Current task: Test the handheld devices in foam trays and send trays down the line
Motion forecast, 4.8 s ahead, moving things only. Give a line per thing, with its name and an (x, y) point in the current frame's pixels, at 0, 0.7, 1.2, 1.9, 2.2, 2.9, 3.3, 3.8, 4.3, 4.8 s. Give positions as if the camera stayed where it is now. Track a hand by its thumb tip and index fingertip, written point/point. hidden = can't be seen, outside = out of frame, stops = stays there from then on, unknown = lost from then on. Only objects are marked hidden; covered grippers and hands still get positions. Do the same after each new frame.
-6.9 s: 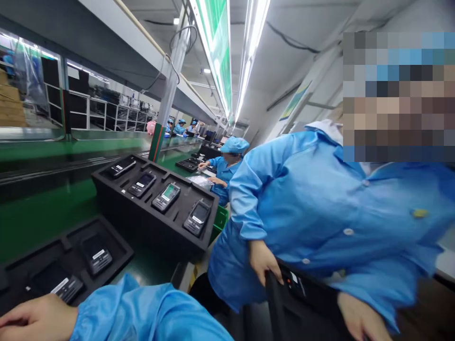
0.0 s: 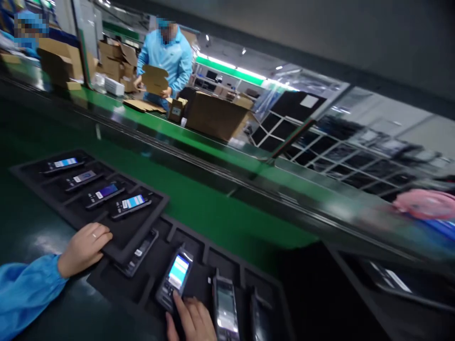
right hand: (177, 311)/(175, 293) (180, 307)/(170, 291) (182, 306)/(171, 291) (179, 289)/(188, 265) (188, 297)/(181, 284) (178, 304)/(173, 298) (179, 303)/(174, 301) (182, 292)/(189, 267) (185, 292)/(188, 269) (189, 296)/(182, 278)

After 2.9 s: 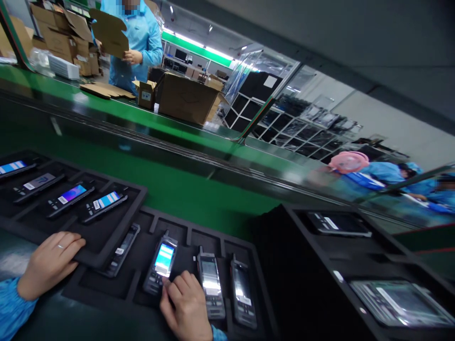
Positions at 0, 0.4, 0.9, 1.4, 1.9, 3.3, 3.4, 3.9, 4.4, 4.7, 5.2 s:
right hand: (167, 287)/(162, 283) (168, 285)/(163, 285) (170, 275)/(174, 251) (173, 274)/(174, 253) (177, 277)/(169, 263) (174, 280)/(165, 270) (171, 283)/(163, 276) (169, 286)/(162, 281) (169, 287)/(161, 279) (172, 280)/(168, 257) (168, 274)/(170, 249)

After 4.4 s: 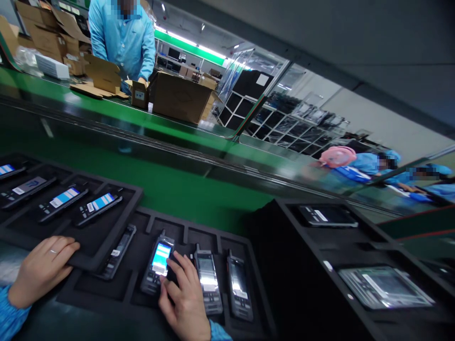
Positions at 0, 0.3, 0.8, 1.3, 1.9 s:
right hand: (166, 286)/(159, 279) (169, 279)/(165, 256) (165, 273)/(167, 249) (172, 274)/(166, 258) (175, 274)/(166, 262)

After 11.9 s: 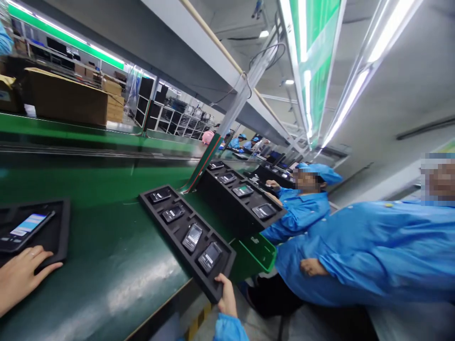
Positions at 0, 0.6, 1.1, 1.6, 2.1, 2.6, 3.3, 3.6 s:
black foam tray with four lit handheld devices: hidden (45, 256) (39, 262) (56, 266) stops
black foam tray with four mostly dark handheld devices: (185, 227) (187, 217) (184, 213) stops
right hand: (226, 264)/(222, 267) (220, 253)/(218, 255) (117, 262)/(112, 255) (120, 272)/(121, 279) (124, 257)/(132, 240) (89, 277)/(89, 260) (93, 274)/(91, 269) (92, 274)/(91, 269)

